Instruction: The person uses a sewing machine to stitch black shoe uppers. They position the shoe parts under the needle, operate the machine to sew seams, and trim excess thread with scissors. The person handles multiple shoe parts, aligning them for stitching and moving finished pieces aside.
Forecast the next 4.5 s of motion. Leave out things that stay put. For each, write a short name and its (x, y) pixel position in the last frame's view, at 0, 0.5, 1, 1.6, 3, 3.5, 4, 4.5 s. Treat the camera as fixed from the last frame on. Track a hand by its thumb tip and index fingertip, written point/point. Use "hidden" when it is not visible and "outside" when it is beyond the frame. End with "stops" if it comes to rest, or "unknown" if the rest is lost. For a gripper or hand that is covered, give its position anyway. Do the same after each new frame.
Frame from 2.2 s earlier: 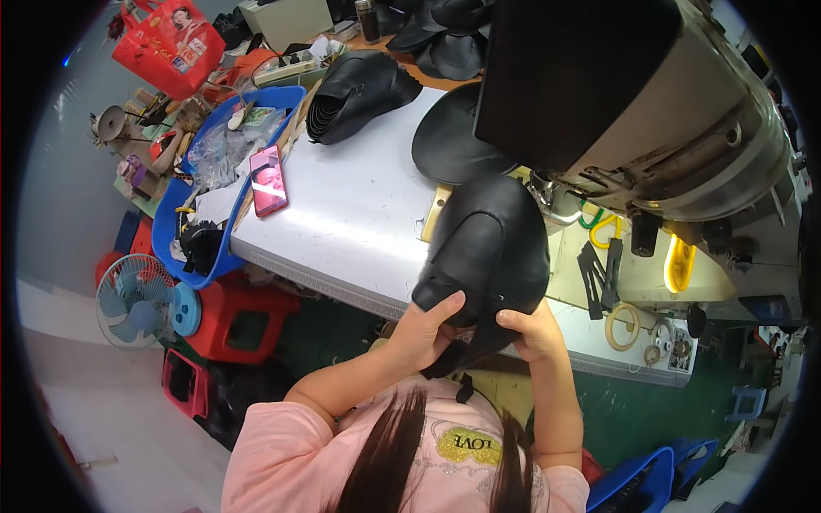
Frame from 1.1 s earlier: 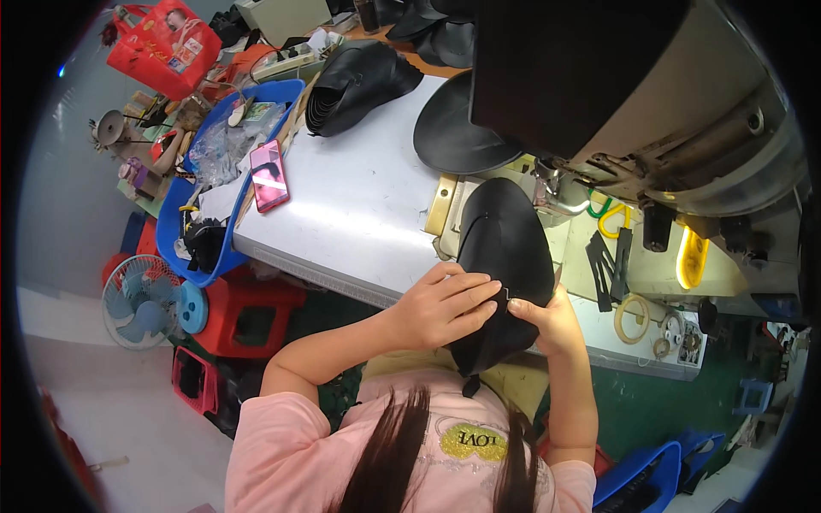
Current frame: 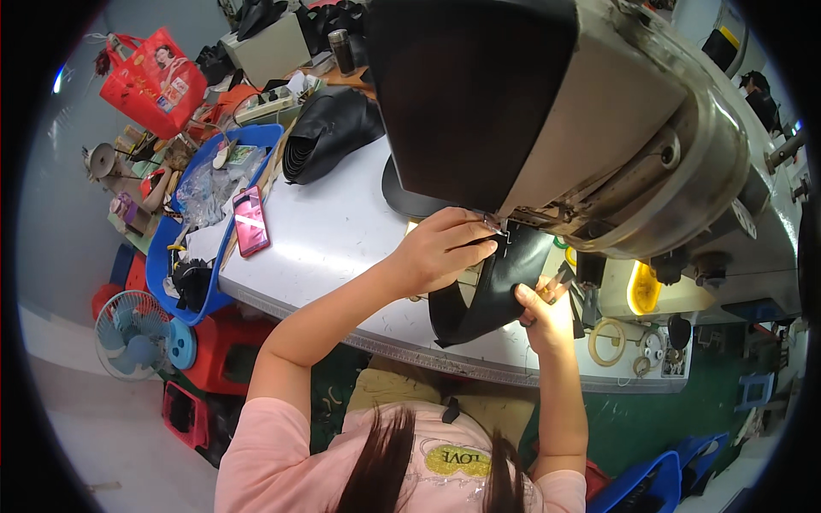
black shoe upper: (500, 280) (501, 279) (503, 272) (504, 273) (498, 277) (499, 277) (404, 315) (409, 323)
small thread snips: (562, 276) (562, 273) hidden hidden hidden hidden hidden (449, 293)
left hand: (474, 254)/(490, 246) (476, 245)/(491, 240) (473, 224)/(481, 223) (474, 227)/(483, 224) (476, 240)/(491, 237) (472, 235)/(489, 231) (408, 285)/(414, 270) (410, 300)/(414, 286)
right hand: (520, 286)/(526, 284) (522, 280)/(530, 274) (567, 291)/(570, 285) (799, 307)/(795, 308) (798, 309)/(802, 307) (789, 334)/(792, 332) (548, 334)/(565, 303) (454, 301)/(468, 291)

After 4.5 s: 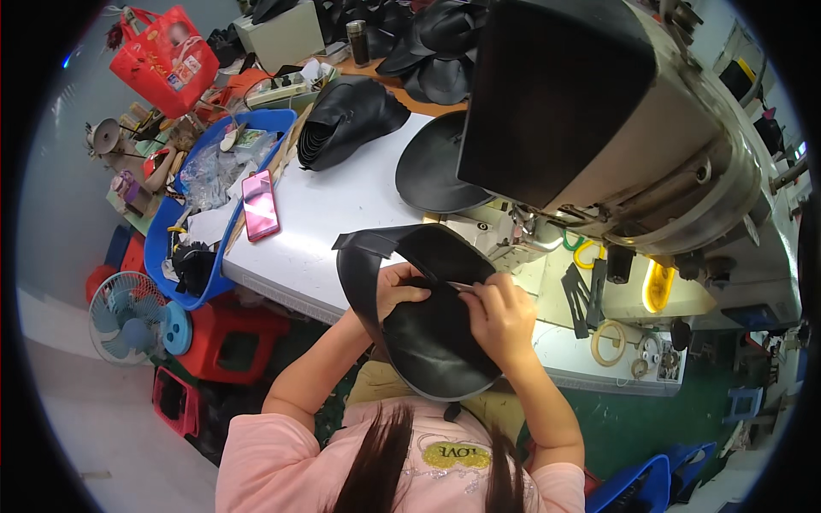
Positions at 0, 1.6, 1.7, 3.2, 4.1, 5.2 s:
black shoe upper: (430, 314) (410, 167) stops
black shoe upper: hidden (398, 258) (400, 261) (471, 288) (480, 274) (489, 287)
black slotted leather strap: (576, 299) (570, 301) (570, 300) (441, 350) (458, 282) (468, 234)
small thread snips: (467, 287) hidden hidden hidden (548, 281) (568, 279)
left hand: (426, 293)/(431, 279) (333, 247)/(357, 233) (338, 249)/(361, 237) (478, 317)/(483, 310) (485, 289)/(483, 276) (521, 228)/(532, 198)
right hand: (471, 295)/(486, 286) (575, 337)/(589, 334) (575, 336)/(589, 333) (530, 318)/(546, 299) (499, 291)/(505, 266) (534, 267)/(547, 254)

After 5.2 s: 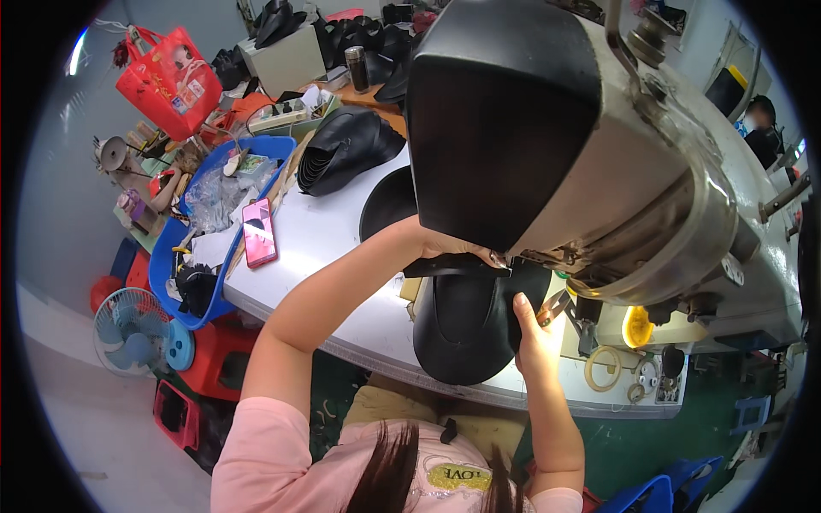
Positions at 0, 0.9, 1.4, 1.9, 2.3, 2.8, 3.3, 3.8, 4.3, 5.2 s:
black shoe upper: (472, 318) (480, 306) (482, 308) (483, 309) (481, 315) (481, 321) (487, 315) (453, 333) (435, 342) (405, 309)
black slotted leather strap: (452, 267) (448, 255) (447, 257) (449, 257) (448, 263) (449, 270) (451, 262) (435, 373) (422, 362) (402, 344)
small thread snips: (554, 308) hidden hidden hidden hidden hidden hidden hidden (465, 379) (516, 355)
left hand: (501, 260)/(514, 229) (506, 241)/(517, 209) (505, 243)/(517, 214) (504, 249)/(517, 220) (500, 258)/(513, 229) (498, 268)/(508, 245) (495, 250)/(505, 235) (451, 353)/(463, 324) (428, 369)/(429, 364) (389, 343)/(410, 332)

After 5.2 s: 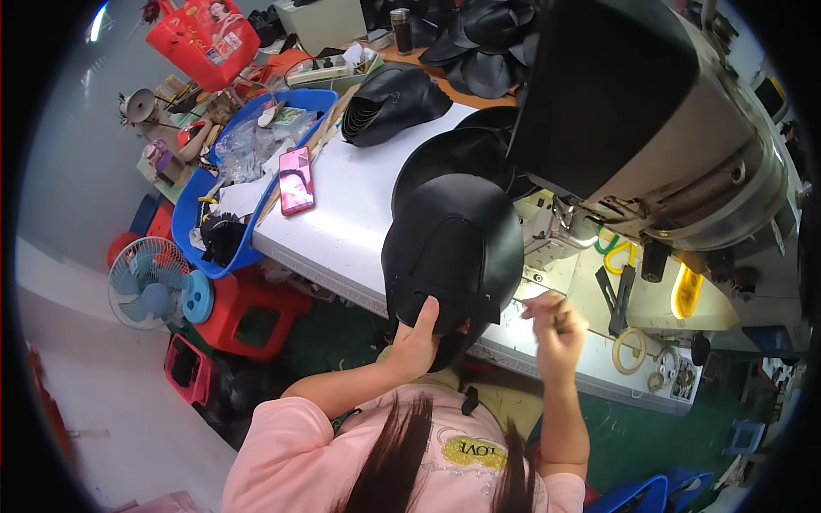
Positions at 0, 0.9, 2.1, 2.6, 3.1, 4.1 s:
black shoe upper: (452, 263) (474, 261) (507, 298) (495, 314) (489, 314) (510, 304)
black slotted leather strap: (445, 300) (460, 298) (494, 335) (487, 344) (482, 342) (499, 328)
small thread snips: (559, 321) (539, 316) (570, 316) (572, 319) (564, 316) (562, 321)
left hand: (433, 297)/(454, 288) (438, 289)/(460, 279) (435, 348)/(452, 346) (442, 328)/(470, 298) (436, 329)/(464, 302) (486, 346)/(504, 338)
right hand: (537, 308)/(534, 304) (501, 314)/(516, 303) (531, 341)/(529, 303) (536, 353)/(527, 312) (530, 349)/(522, 311) (515, 343)/(521, 306)

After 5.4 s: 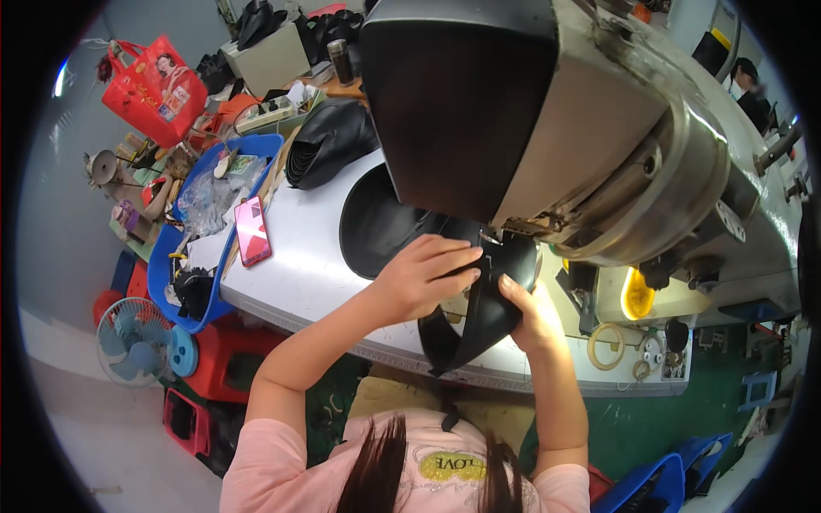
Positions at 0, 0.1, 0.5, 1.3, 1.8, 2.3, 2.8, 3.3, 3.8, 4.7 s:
black shoe upper: (485, 298) (493, 296) (499, 293) (497, 284) (500, 282) (501, 284) (502, 281) (500, 289) stops
small thread snips: (536, 297) (537, 294) (553, 289) (557, 286) hidden hidden hidden hidden hidden hidden
left hand: (452, 286)/(471, 276) (459, 274)/(481, 266) (465, 258)/(487, 251) (466, 238)/(480, 235) (475, 237)/(482, 235) (474, 242)/(485, 239) (474, 239)/(485, 237) (483, 254)/(488, 247) (470, 257)/(492, 249) (478, 253)/(491, 246)
right hand: (500, 283)/(495, 265) (512, 289)/(509, 274) (512, 294)/(520, 271) (528, 287)/(537, 278) unknown

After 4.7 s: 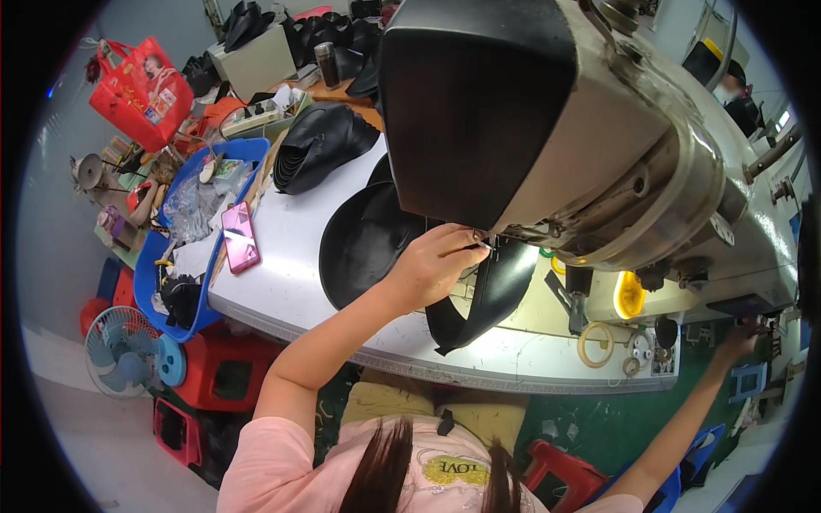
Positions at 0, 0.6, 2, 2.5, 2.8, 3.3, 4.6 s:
black shoe upper: (366, 246) (366, 246) (366, 246) (366, 246) (366, 246) (414, 192) (445, 144)
black shoe upper: (490, 295) (492, 290) (388, 342) (388, 342) (374, 274) (388, 213) (428, 155)
black shoe upper: (381, 171) (381, 171) (381, 171) (381, 171) (381, 171) (407, 181) (441, 134)
small thread snips: hidden hidden (433, 313) (466, 316) (442, 299) (489, 333) (498, 340)
left hand: (469, 258)/(482, 251) (465, 255)/(478, 251) (386, 316)/(386, 308) (384, 309)/(397, 305) (299, 266)/(308, 255) (390, 155)/(386, 149) (502, 179)/(498, 175)
right hand: (758, 320)/(758, 312) (732, 322)/(728, 318) (436, 326)/(450, 313) (440, 317)/(450, 314) (418, 305)/(422, 314) (467, 337)/(462, 334) (481, 339)/(477, 338)

